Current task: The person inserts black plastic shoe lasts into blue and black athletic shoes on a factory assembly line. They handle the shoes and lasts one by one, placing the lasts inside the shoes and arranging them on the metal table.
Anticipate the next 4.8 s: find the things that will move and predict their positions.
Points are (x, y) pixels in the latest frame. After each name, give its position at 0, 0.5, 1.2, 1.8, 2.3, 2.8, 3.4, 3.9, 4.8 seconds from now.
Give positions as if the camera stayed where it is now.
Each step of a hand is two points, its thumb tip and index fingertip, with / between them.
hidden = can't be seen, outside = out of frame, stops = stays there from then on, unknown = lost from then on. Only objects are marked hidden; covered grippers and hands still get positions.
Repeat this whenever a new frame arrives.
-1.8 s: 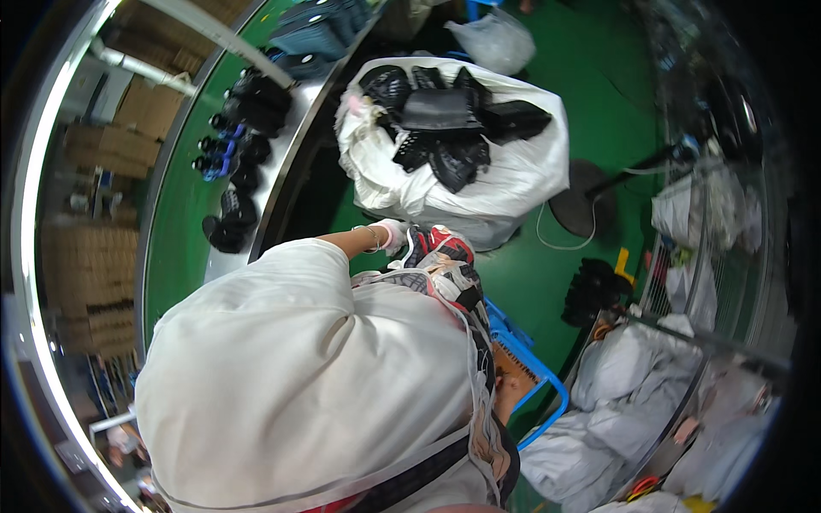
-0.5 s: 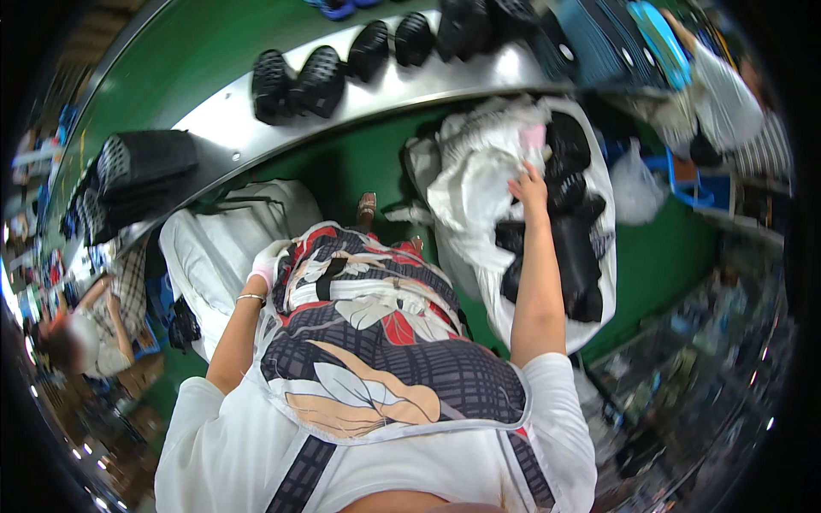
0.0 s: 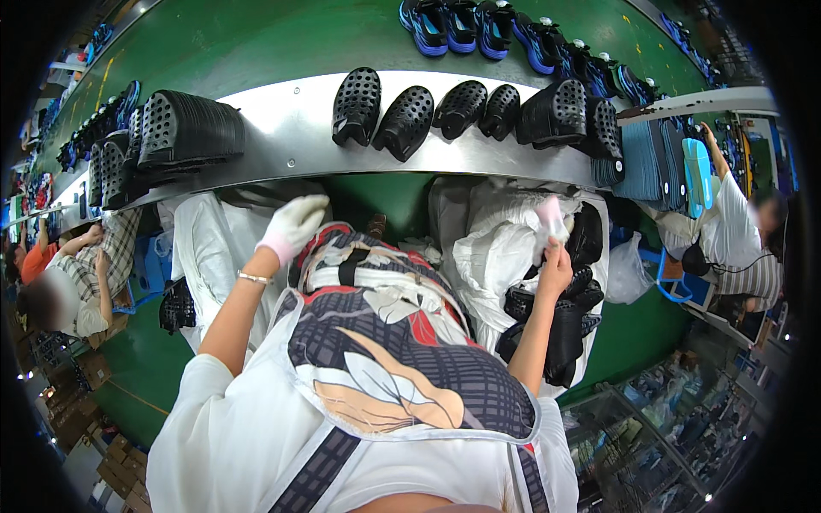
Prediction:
white glove with pink cuff: (552, 223) (410, 121) (378, 39) outside (334, 1) outside (341, 2) (376, 26) hidden
left hand: (318, 213)/(323, 202) (389, 104)/(406, 103) (381, 35)/(378, 34) (411, 40)/(402, 40) (402, 52)/(393, 48) (362, 49)/(353, 43) (372, 70)/(369, 68) (382, 89)/(372, 88) (350, 121)/(347, 132)
right hand: (554, 246)/(551, 240) (481, 151)/(462, 153) (402, 59)/(388, 50) (431, 4)/outside outside outside outside (347, 5)/outside (381, 137)/(384, 124)

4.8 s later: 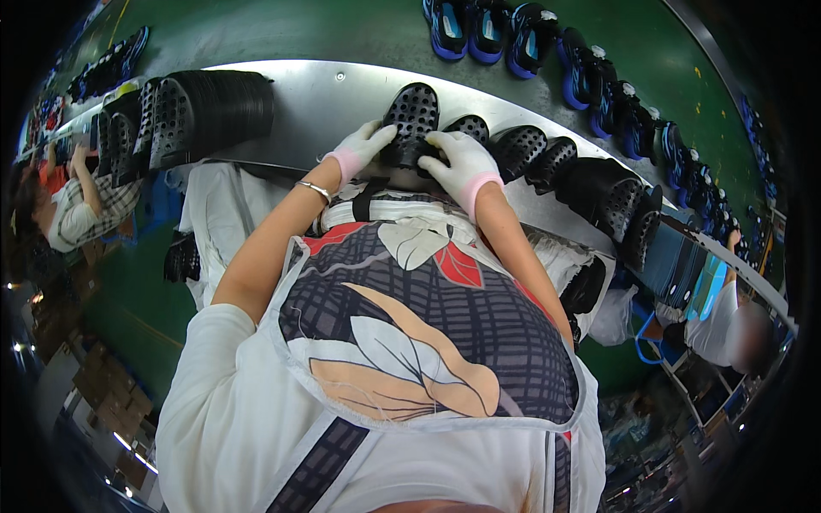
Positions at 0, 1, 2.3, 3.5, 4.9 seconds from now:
short stack of black shoe lasts: (410, 122) (411, 124) (421, 137) stops
blue and black athletic shoe: (445, 26) (445, 26) (445, 26) (410, 8) outside
left hand: (394, 127)/(388, 127) (386, 127)/(374, 125) (360, 85)/(377, 61) outside outside
right hand: (423, 162)/(430, 143) (431, 165)/(434, 144) (405, 317)/(401, 318) (397, 318)/(394, 318) (342, 339)/(342, 338)

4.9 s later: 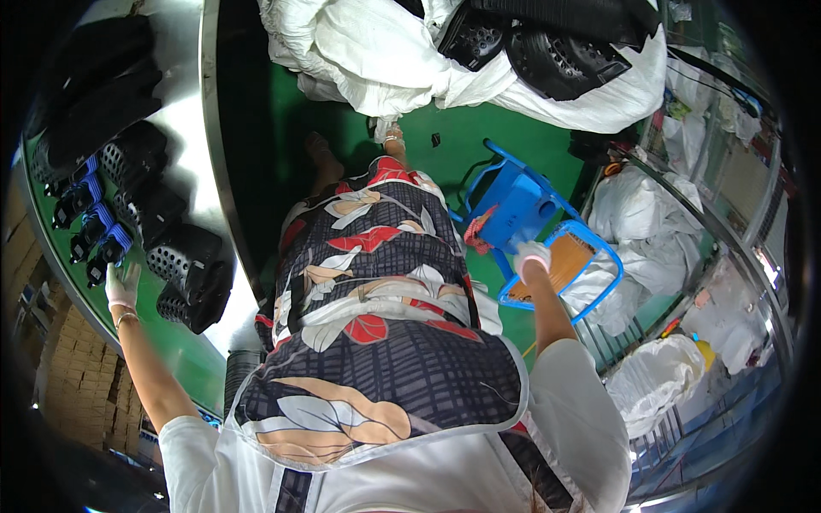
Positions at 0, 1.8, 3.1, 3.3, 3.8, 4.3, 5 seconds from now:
short stack of black shoe lasts: (192, 303) (192, 303) (236, 285) (234, 300) (384, 396) (427, 373) (380, 405)
short stack of black shoe lasts: (186, 258) (186, 258) (194, 238) (188, 230) (194, 200) (219, 225) (252, 272)
blue and black athletic shoe: (105, 263) (114, 278) (154, 357) stops
blue chair with wooden backrest: (536, 233) hidden hidden hidden (422, 317) hidden hidden
left hand: (110, 260)/(122, 261) (154, 261)/(143, 255) (200, 296)/(203, 275) (202, 322)/(200, 297) (388, 426)/(382, 415) (427, 402)/(435, 397) (227, 314)/(217, 300)
right hand: (519, 256)/(520, 252) (427, 138)/(432, 136) (172, 257)/(169, 256) (169, 260)/(164, 254) (172, 252)/(152, 232) (191, 275)/(170, 252) (229, 310)/(209, 316)

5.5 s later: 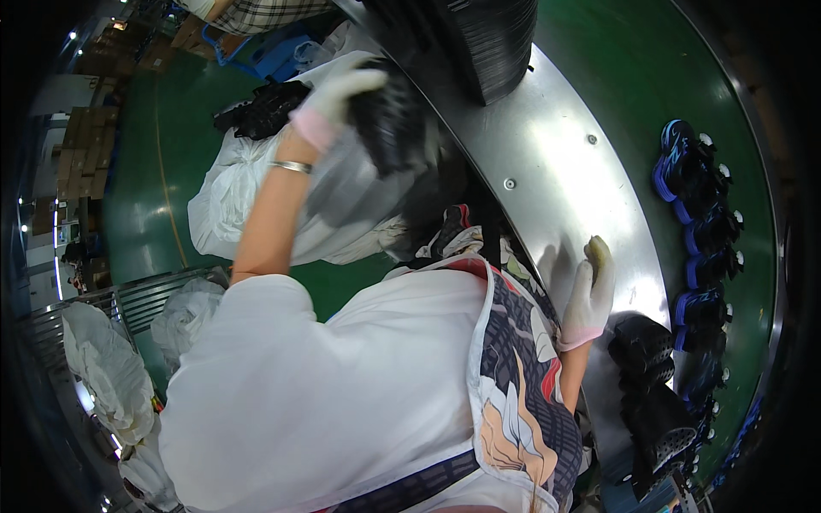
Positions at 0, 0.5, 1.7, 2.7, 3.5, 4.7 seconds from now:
short stack of black shoe lasts: (389, 118) (261, 126) (303, 134) stops
short stack of black shoe lasts: (640, 342) (640, 342) (596, 187) (562, 141) stops
short stack of black shoe lasts: (649, 374) (660, 356) (564, 148) (547, 93) (527, 112) (550, 102)
black perforated shoe last: hidden (674, 457) (674, 457) (673, 465) (679, 447) (666, 305)
left hand: (378, 76)/(391, 70) (245, 104)/(259, 108) (546, 185)/(583, 146) (556, 103)/(578, 72) (650, 123)/(663, 109) (576, 150)/(576, 103)
right hand: (585, 266)/(594, 241) (660, 353)/(675, 347) (568, 197)/(592, 177) (657, 463)/(671, 461) (649, 483)/(678, 471) (640, 338)/(668, 322)

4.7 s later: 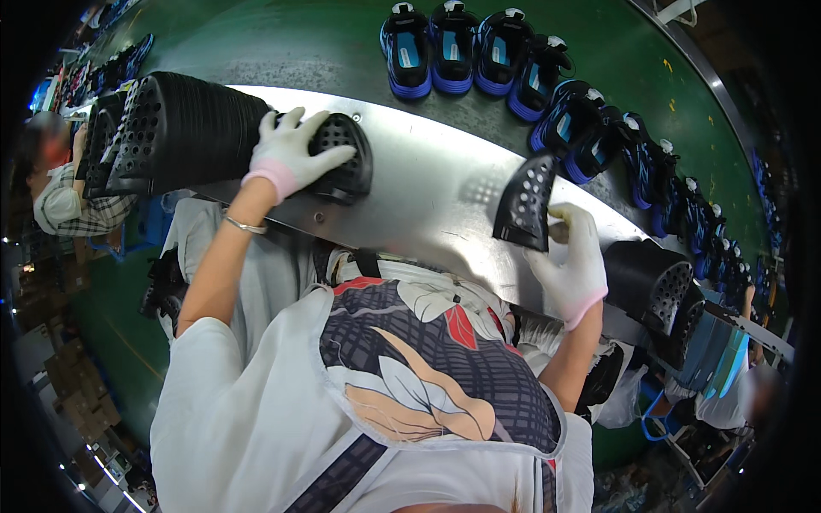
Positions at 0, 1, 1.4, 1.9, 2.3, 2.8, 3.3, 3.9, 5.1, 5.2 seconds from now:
short stack of black shoe lasts: (339, 156) (431, 201) stops
short stack of black shoe lasts: (293, 144) (431, 193) stops
black perforated shoe last: (527, 203) (378, 91) (395, 54) (379, 40) (380, 36) hidden hidden hidden hidden hidden
blue and black athletic shoe: (407, 51) (407, 51) (407, 51) (390, 45) (388, 47) (386, 48) (378, 50) (367, 41) (321, 35) (321, 35)
left hand: (346, 155)/(323, 113) (381, 46)/(393, 61) (383, 64)/(386, 66) (412, 87)/(405, 78) (406, 90)/(398, 81) (402, 87)/(399, 89) (408, 87)/(401, 90) (384, 71)/(372, 71) (370, 72)/(366, 50) (367, 74)/(364, 53)
right hand: (533, 249)/(551, 211) (399, 122)/(425, 103) (418, 78)/(455, 81) (405, 43)/(440, 48) (393, 51)/(422, 53) (389, 57)/(406, 52) (402, 40)/(401, 31) (384, 51)/(383, 43) (674, 369)/(687, 355) (668, 361)/(684, 346)

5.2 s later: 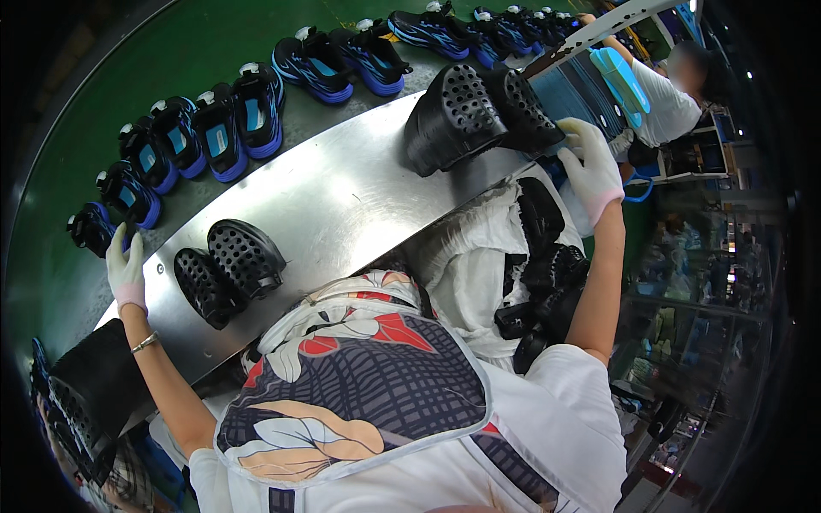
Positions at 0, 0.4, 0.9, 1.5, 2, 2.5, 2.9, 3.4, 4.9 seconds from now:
black perforated shoe last: (529, 108) (524, 107) (559, 89) (131, 253) (124, 239) (98, 217) (107, 211) hidden hidden
blue and black athletic shoe: (130, 195) (130, 195) (130, 195) (130, 195) (130, 195) (115, 196) (106, 206) (103, 204) (93, 235)
left hand: (134, 238)/(121, 225) (137, 245)/(126, 234) (126, 244)/(118, 233) (88, 250)/(117, 225) (88, 234)/(111, 223) (125, 234)/(115, 231) (124, 233)/(116, 232) (124, 233)/(121, 232) (176, 188)/(176, 175)
right hand: (567, 150)/(565, 123) (555, 146)/(554, 118) (585, 136)/(586, 106) (145, 277)/(143, 235) (123, 264)/(141, 243) (91, 210)/(106, 186) (101, 217)/(117, 191) (110, 215)/(113, 208) (232, 157)/(246, 145)

